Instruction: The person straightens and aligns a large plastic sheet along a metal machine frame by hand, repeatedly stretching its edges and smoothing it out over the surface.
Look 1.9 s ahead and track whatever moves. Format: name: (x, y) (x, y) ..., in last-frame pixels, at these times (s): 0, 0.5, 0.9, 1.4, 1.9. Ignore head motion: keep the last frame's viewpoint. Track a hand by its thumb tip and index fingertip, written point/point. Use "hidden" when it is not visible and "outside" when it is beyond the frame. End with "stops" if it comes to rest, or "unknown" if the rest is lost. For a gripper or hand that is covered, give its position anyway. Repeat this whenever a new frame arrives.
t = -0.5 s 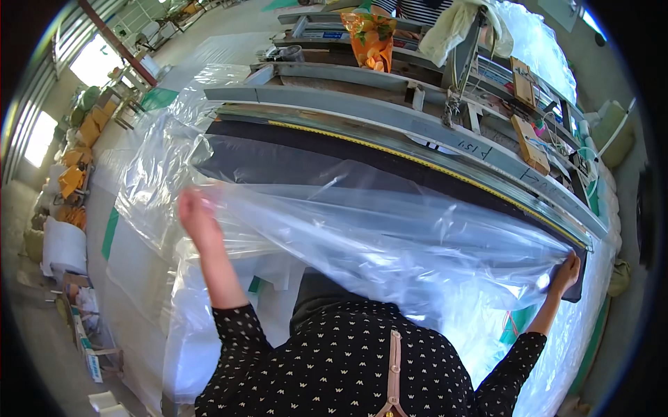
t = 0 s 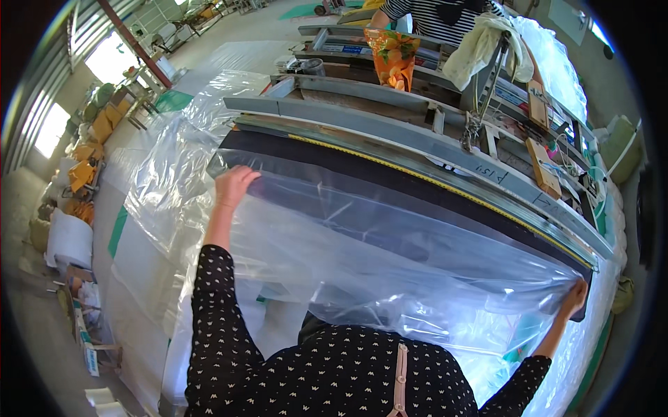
large clear plastic sheet: (397, 261) (403, 265) (404, 261) (409, 260) (458, 272)
left hand: (254, 175)/(245, 175) (293, 175)/(290, 171) (278, 166)/(277, 165) (288, 167)/(285, 164) (238, 139)/(241, 135)
right hand: (580, 279)/(579, 278) (596, 298)/(595, 295) (598, 311)/(603, 300) (601, 320)/(614, 313) (600, 306)/(600, 304)

